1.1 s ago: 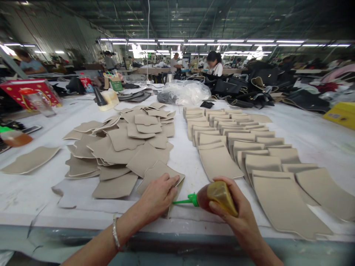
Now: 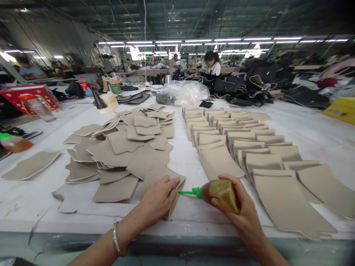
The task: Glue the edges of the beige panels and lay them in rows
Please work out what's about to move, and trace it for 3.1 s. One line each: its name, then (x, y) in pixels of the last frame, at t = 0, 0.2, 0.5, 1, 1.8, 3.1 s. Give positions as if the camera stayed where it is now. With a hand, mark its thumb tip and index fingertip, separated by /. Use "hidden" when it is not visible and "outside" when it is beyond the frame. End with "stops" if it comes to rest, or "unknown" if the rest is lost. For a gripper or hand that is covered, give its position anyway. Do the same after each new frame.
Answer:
amber glue bottle with green nozzle: (220, 194) (216, 203) (218, 199) (220, 193) (219, 186) (216, 216)
right hand: (213, 197)/(220, 180) (211, 204)/(216, 183) (213, 202)/(219, 181) (213, 199)/(219, 181) (212, 192)/(221, 174) (212, 218)/(218, 197)

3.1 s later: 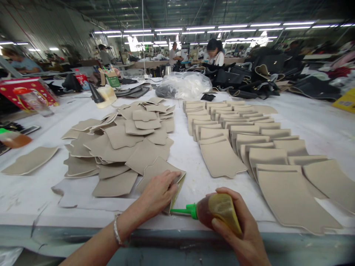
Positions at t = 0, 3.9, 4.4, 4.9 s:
beige panel: (162, 181) (227, 163) stops
beige panel: (145, 156) hidden (163, 176) (161, 182)

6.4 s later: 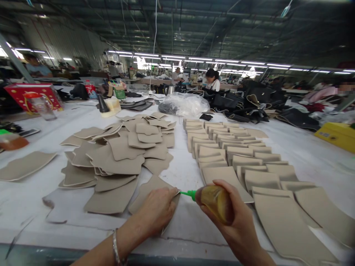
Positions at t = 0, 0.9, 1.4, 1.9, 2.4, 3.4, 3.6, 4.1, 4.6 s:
amber glue bottle with green nozzle: (214, 202) (216, 202) (213, 214) (213, 220) (215, 225) (218, 214) (216, 223) (218, 199) (217, 206)
right hand: (206, 205)/(215, 185) (209, 204)/(216, 187) (209, 212)/(213, 195) (209, 221)/(213, 201) (210, 228)/(214, 205) (212, 220)/(218, 199) (210, 228)/(216, 202) (212, 203)/(221, 186) (212, 209)/(220, 192)

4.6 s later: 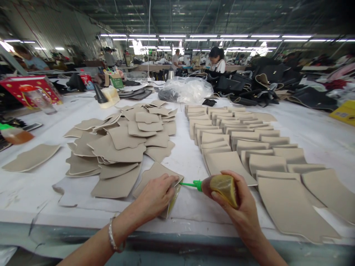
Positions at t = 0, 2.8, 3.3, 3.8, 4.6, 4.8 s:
amber glue bottle with green nozzle: (220, 189) hidden hidden (280, 205) (236, 190) (214, 179)
beige panel: (158, 185) (233, 176) stops
beige panel: (116, 185) (115, 185) (138, 178) (150, 182) (147, 182) (147, 182)
left hand: (173, 186)/(181, 181) (150, 166)/(155, 159) (135, 189)/(145, 185) (153, 201)/(159, 194) (161, 178)/(169, 175) (165, 177)/(171, 175)

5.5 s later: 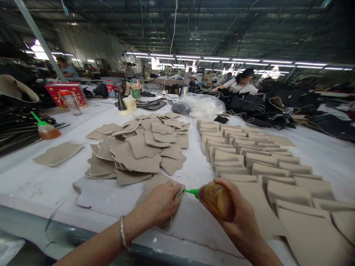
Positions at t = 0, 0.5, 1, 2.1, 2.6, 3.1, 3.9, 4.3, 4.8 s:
amber glue bottle with green nozzle: (216, 199) (219, 193) (219, 198) (218, 217) (222, 208) (219, 215) (221, 193) (221, 198) (219, 221)
right hand: (209, 202)/(215, 183) (212, 195)/(219, 179) (213, 202)/(217, 185) (213, 220)/(216, 197) (215, 216)/(221, 194) (213, 219)/(218, 195) (214, 197)/(221, 180) (215, 200)/(221, 185) (214, 221)/(218, 201)

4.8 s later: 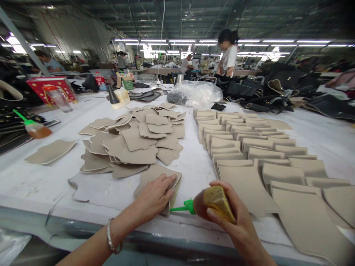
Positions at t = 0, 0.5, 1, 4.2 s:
amber glue bottle with green nozzle: (214, 205) (214, 196) (216, 183) hidden
beige panel: (158, 185) (158, 185) (157, 185) (231, 197)
right hand: (208, 205)/(213, 186) (208, 198)/(214, 180) (210, 184)/(218, 170) unknown

